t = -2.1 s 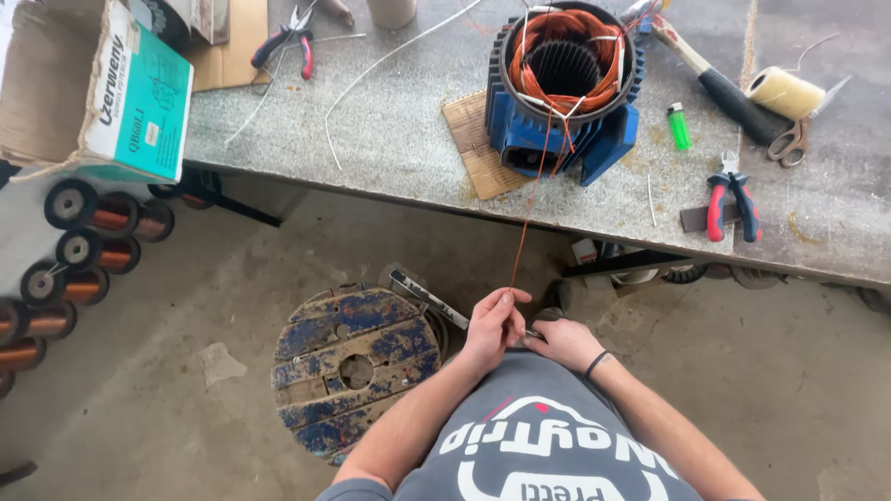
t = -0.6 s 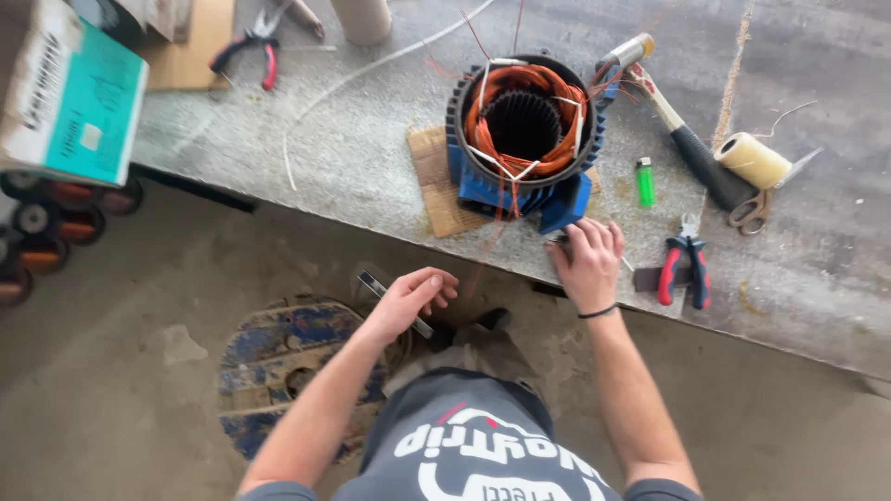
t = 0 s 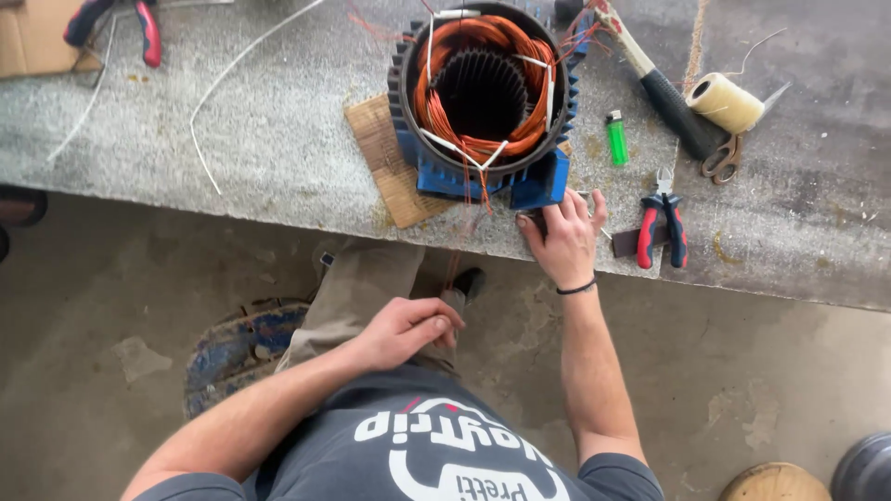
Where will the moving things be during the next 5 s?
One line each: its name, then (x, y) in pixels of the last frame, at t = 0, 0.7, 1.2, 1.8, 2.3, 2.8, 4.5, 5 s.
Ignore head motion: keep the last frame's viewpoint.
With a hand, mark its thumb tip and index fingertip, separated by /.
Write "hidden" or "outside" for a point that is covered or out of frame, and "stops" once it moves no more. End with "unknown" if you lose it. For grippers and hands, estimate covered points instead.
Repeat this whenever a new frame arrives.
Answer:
left hand: (445, 316)/(457, 322) (181, 185)/(178, 173) (211, 181)/(207, 158) (238, 187)/(226, 142) (223, 188)/(222, 149) (187, 182)/(186, 162) outside unknown
right hand: (523, 213)/(543, 192) (533, 239)/(560, 209) (535, 224)/(589, 182) (608, 209)/(640, 185) (598, 243)/(630, 235) (578, 214)/(634, 194) (542, 226)/(586, 210) (559, 218)/(597, 204)

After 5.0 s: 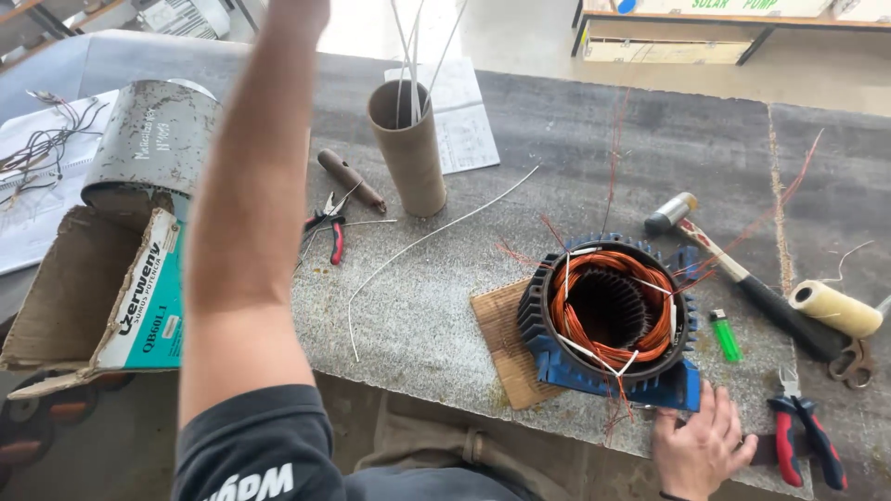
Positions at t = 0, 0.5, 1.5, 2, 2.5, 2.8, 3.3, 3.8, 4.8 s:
thick white insulating sleeve with bent end: hidden (168, 293) (395, 332) (429, 343) (403, 357) (394, 360) (399, 363) (384, 371) (369, 371)
red and dark blue diagonal cutters: (799, 427) (799, 427) (799, 427) (799, 427) outside outside (481, 444) (516, 422) (518, 413)
right hand: (665, 396)/(705, 385) (668, 410)/(701, 403) (681, 439)/(670, 420) (774, 439)/(839, 433) outside/(814, 496) outside (473, 476)/(484, 434) (521, 453)/(529, 408) (592, 467)/(630, 471)

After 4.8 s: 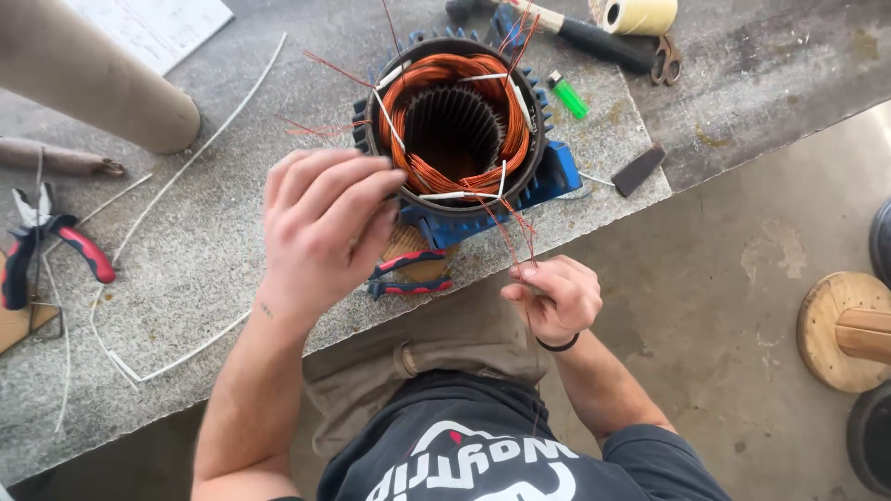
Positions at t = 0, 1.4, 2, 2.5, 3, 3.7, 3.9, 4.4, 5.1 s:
blue motor stator with copper windings: (457, 136) (457, 136) (457, 136) (457, 136) (457, 136) (457, 136) (475, 166) (451, 151) (448, 152)
small corrugated cardboard piece: (418, 250) (418, 250) (418, 250) (418, 250) (418, 250) (418, 250) (418, 250) (418, 250) (314, 196)
left hand: (391, 201)/(397, 176) (512, 75)/(481, 84) (534, 80)/(534, 29) (488, 133)/(489, 149) (495, 97)/(504, 73) (325, 247)/(290, 197) (398, 186)/(361, 137) (385, 218)/(350, 159) (416, 255)/(335, 174)
right hand: (503, 291)/(534, 273) (459, 166)/(468, 154) (528, 79)/(543, 68) outside (498, 156)/(497, 127) (601, 178)/(589, 140) (583, 151)/(530, 83) (550, 146)/(528, 90) (544, 146)/(524, 89)

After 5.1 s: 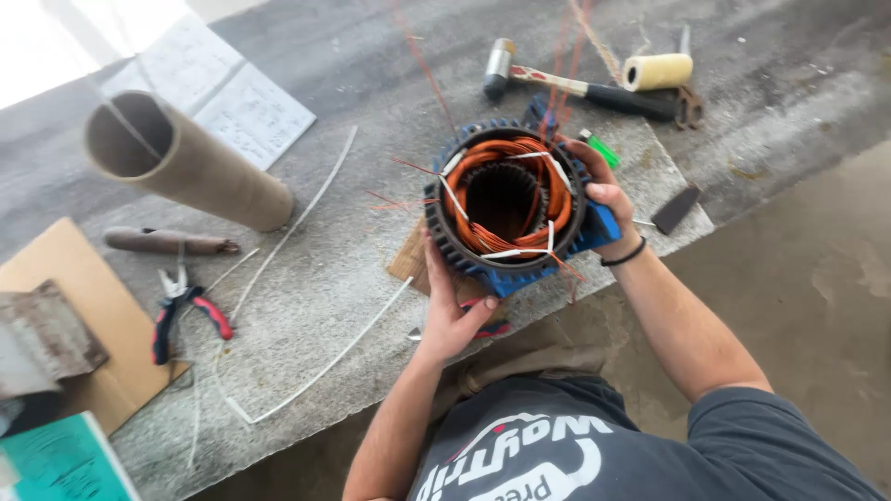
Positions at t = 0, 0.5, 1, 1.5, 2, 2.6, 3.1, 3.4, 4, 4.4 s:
blue motor stator with copper windings: (508, 206) (519, 210) (518, 210) (518, 210) (518, 210) (518, 210) (517, 205) (515, 205) (520, 196) (531, 182)
small corrugated cardboard piece: (418, 264) (517, 285) stops
left hand: (492, 298)/(419, 238) (455, 218)/(448, 201) (499, 161)/(491, 151) (472, 182)/(473, 163) (434, 297)/(422, 278) (520, 212)/(528, 198) (516, 228)/(518, 215) (523, 235)/(517, 212) (523, 230)/(519, 214) (534, 212)/(527, 207)
right hand: (595, 194)/(570, 147) (606, 187)/(580, 146) (591, 152)/(579, 127) (584, 138)/(577, 125) (669, 166)/(640, 153) (624, 204)/(603, 187) (617, 207)/(602, 195) (616, 209)/(601, 198) (621, 205)/(604, 193) (592, 146)/(576, 129)

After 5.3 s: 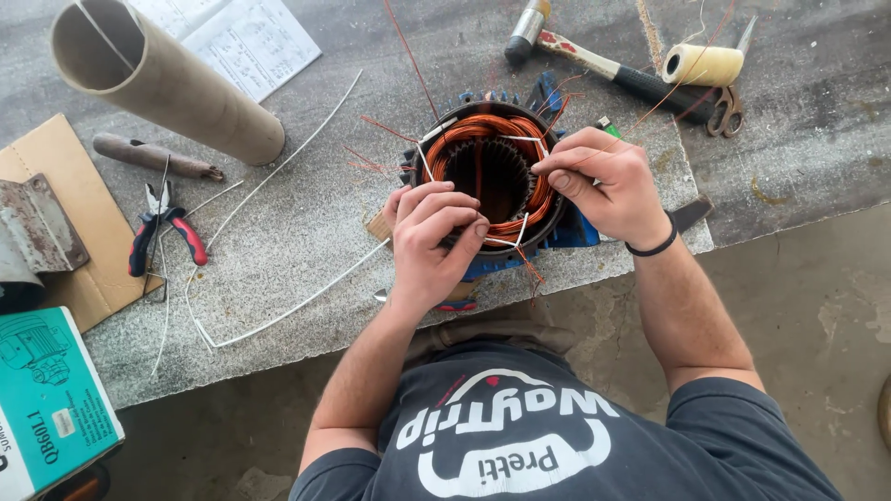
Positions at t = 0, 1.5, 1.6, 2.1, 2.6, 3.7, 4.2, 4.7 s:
left hand: (484, 223)/(475, 221) (474, 220)/(474, 218) (470, 221)/(472, 221) (468, 211)/(474, 214) (475, 215)/(467, 214) (468, 210)/(461, 202) (527, 97)/(531, 85) unknown
right hand: (547, 175)/(542, 166) (531, 209)/(512, 193) (525, 215)/(510, 197) (524, 205)/(530, 201) (529, 215)/(524, 205) (534, 162)/(521, 157) (713, 0)/(677, 12) outside

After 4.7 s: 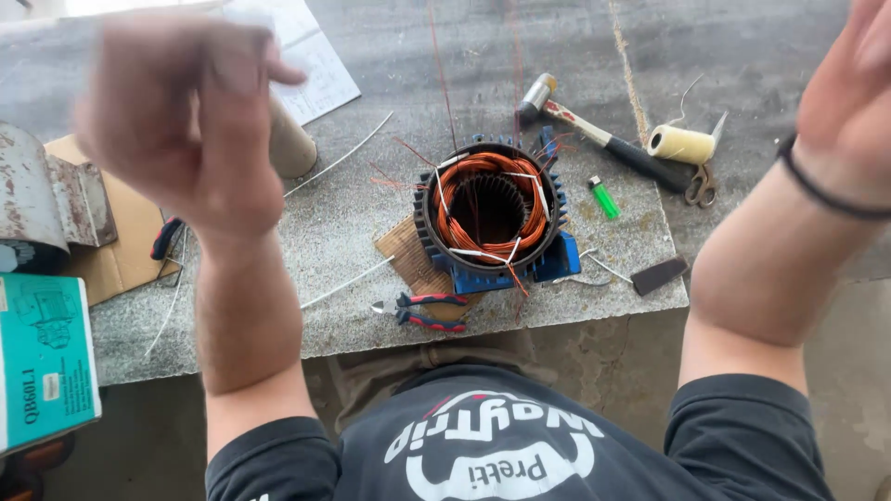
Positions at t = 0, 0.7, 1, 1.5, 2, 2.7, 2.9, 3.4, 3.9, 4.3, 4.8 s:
thick white insulating sleeve with bent end: (327, 294) (265, 316) (330, 303) (349, 190) (343, 130) (383, 150) (393, 154) (388, 143) (396, 159) (399, 161) (419, 159)
right hand: outside/(855, 113) (378, 348)/(369, 339) (387, 321)/(371, 292) (504, 188)/(504, 175) (462, 196)/(452, 158) (486, 210)/(474, 199) (490, 214)/(478, 207) (494, 220)/(485, 211) (491, 223)/(490, 215) (495, 226)/(492, 216) (501, 222)/(491, 215)

